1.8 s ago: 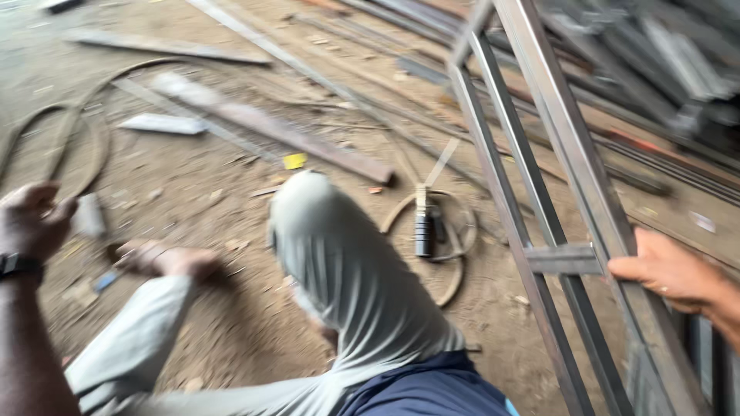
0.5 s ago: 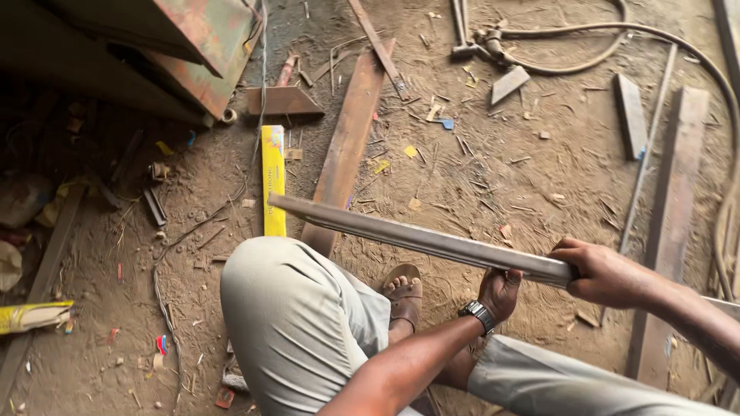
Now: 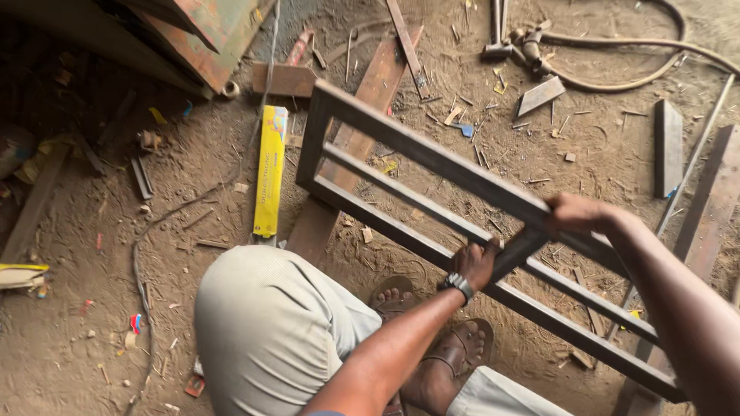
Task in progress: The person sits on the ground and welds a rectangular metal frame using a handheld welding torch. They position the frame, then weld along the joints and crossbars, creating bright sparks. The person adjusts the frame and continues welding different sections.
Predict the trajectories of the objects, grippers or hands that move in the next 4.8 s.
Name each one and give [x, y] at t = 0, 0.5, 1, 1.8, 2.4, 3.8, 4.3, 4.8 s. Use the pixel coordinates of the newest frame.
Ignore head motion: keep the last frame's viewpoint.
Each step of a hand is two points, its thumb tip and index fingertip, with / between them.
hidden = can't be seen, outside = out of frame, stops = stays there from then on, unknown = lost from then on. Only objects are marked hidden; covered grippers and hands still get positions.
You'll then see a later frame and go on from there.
rectangular steel tube frame: [515, 252] [510, 228] [515, 221] [525, 225] stops
left hand: [502, 229]/[486, 260] [522, 218]/[477, 219] [552, 213]/[529, 204] [275, 249]/[276, 246] [267, 246]/[270, 245] [233, 253]/[236, 256] [214, 202]/[218, 206] [501, 114]/[493, 114]
right hand: [539, 230]/[535, 222] [496, 175]/[514, 191] [541, 175]/[576, 124] [562, 354]/[590, 336] outside outside outside [727, 326]/outside

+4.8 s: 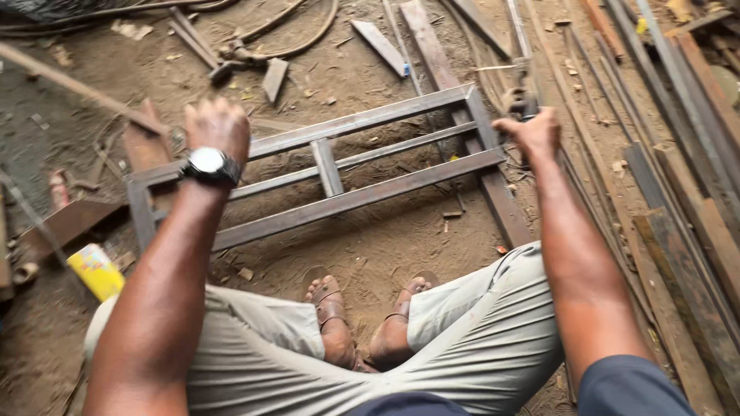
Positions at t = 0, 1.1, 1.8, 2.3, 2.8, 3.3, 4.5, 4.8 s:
welding electrode holder with black handle: [525, 106] [510, 117] [509, 116] [517, 112] [514, 116] stops
left hand: [235, 114]/[231, 119] [273, 140]/[265, 146] [284, 142]/[275, 147] [292, 138]/[282, 143] [293, 144]/[285, 148] stops
right hand: [491, 121]/[531, 113] [479, 135]/[529, 103] stops

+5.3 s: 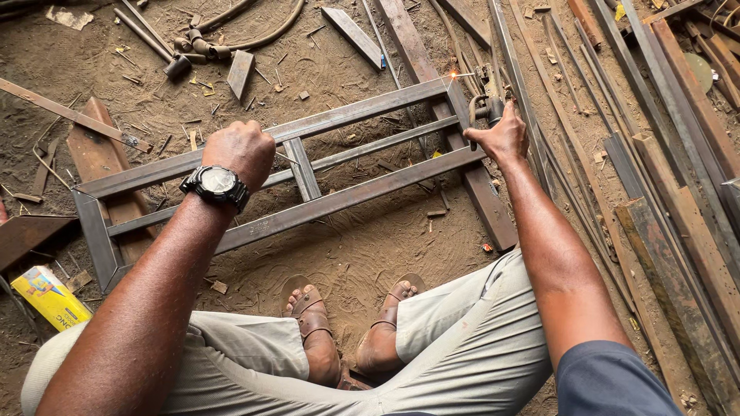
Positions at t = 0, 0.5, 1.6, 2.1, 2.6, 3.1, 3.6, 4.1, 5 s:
right hand: [464, 132]/[514, 98] [464, 132]/[513, 96] [460, 135]/[507, 102] [460, 125]/[519, 89] [463, 133]/[513, 100] [462, 136]/[511, 102] [461, 136]/[509, 102] [463, 137]/[499, 113] [460, 138]/[503, 108]

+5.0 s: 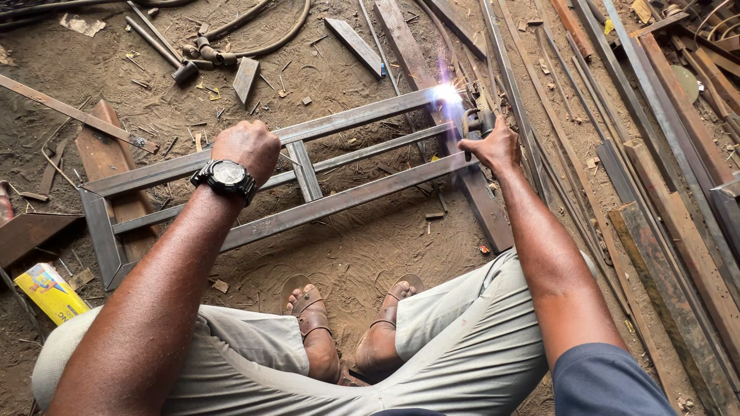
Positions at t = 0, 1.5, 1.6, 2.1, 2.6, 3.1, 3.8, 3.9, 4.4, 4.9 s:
welding electrode holder with black handle: [486, 120] [486, 121] [486, 122] [513, 117] [510, 159] stops
left hand: [268, 148]/[258, 152] [270, 149]/[260, 154] [271, 150]/[259, 154] [267, 138]/[259, 147] [273, 128]/[265, 134] [275, 135]/[268, 141] stops
right hand: [458, 143]/[499, 114] [459, 144]/[500, 115] [458, 144]/[502, 112] [483, 135]/[521, 117] [479, 171]/[508, 156] [470, 166]/[502, 152] [468, 165]/[503, 151] [468, 166]/[501, 151] [472, 162]/[495, 158] [476, 160]/[497, 158]

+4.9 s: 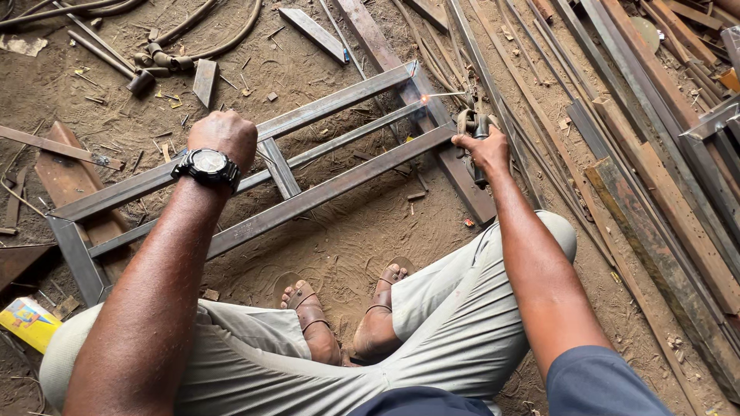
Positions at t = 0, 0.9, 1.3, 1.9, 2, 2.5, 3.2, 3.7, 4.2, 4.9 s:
right hand: [450, 136]/[470, 131] [448, 137]/[469, 134] [448, 138]/[467, 134] [451, 133]/[470, 131] [450, 135]/[468, 133] [449, 138]/[468, 133] [448, 139]/[468, 136] [443, 136]/[483, 118] [439, 140]/[482, 119] [440, 144]/[478, 125]

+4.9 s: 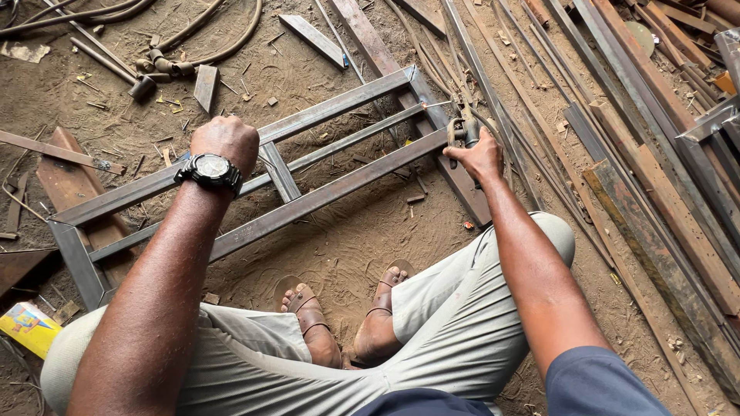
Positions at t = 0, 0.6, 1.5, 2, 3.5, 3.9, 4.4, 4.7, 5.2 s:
right hand: [439, 147]/[476, 128] [460, 133]/[471, 137] [437, 144]/[473, 127] [438, 147]/[470, 128] [435, 147]/[482, 118] [434, 148]/[482, 118] [439, 142]/[474, 127] [437, 144]/[485, 120] [434, 145]/[483, 121]

